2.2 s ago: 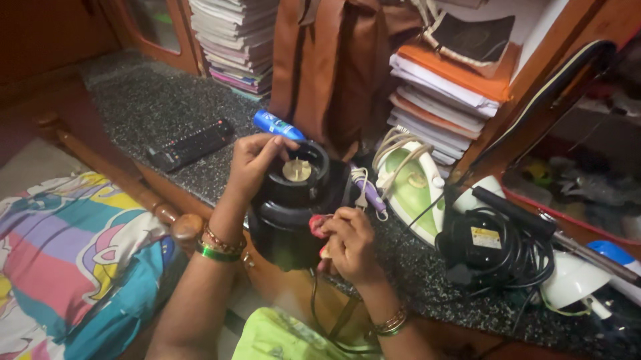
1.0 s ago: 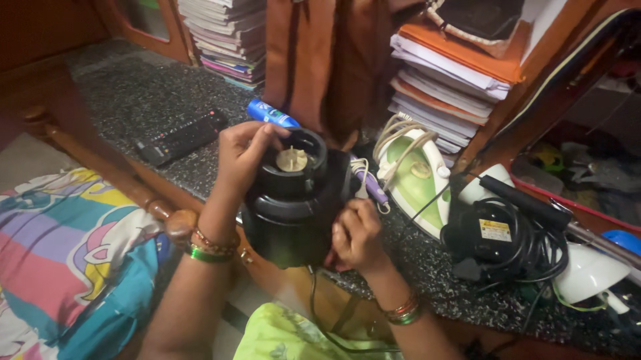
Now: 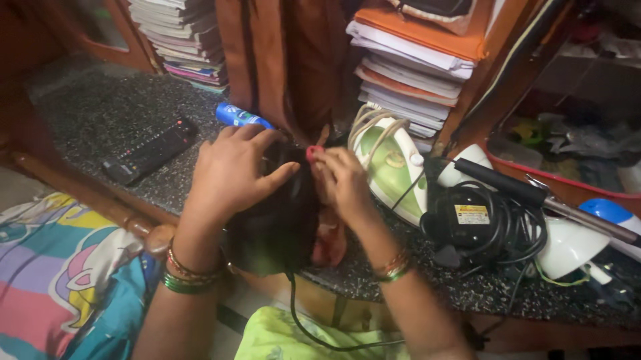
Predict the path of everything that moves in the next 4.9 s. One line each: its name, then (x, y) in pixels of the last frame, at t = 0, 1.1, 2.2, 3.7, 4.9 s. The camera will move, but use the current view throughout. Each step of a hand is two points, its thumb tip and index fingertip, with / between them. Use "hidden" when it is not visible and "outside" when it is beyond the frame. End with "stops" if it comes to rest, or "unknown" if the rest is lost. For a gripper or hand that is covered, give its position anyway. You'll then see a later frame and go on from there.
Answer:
red cleaning cloth: (327, 222) (334, 209) (335, 221) stops
right hand: (319, 164)/(315, 152) (321, 157)/(326, 151) (324, 181)/(324, 173) (321, 164)/(333, 160) (326, 160)/(336, 154)

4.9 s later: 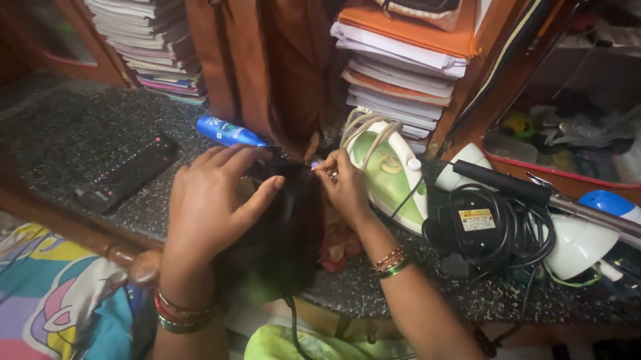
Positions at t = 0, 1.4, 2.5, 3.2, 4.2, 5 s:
red cleaning cloth: (335, 235) (304, 266) (309, 268) (306, 264) (305, 263) (314, 272)
left hand: (280, 180)/(262, 155) (276, 175)/(255, 158) (273, 176)/(249, 164) (274, 175)/(248, 156) stops
right hand: (319, 170)/(329, 163) (318, 272)/(308, 274) (317, 284)/(311, 285) (309, 244)/(315, 235) (308, 245)/(313, 240) (325, 273)/(326, 263)

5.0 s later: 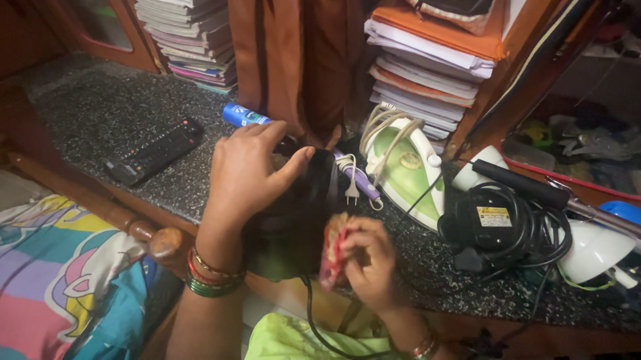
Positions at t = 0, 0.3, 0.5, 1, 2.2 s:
red cleaning cloth: (334, 250) (317, 251) (322, 267) (330, 178) (322, 296)
right hand: (343, 252)/(346, 242) (325, 245)/(320, 233) (332, 269)/(325, 261) (346, 189)/(334, 162) (333, 300)/(324, 266)

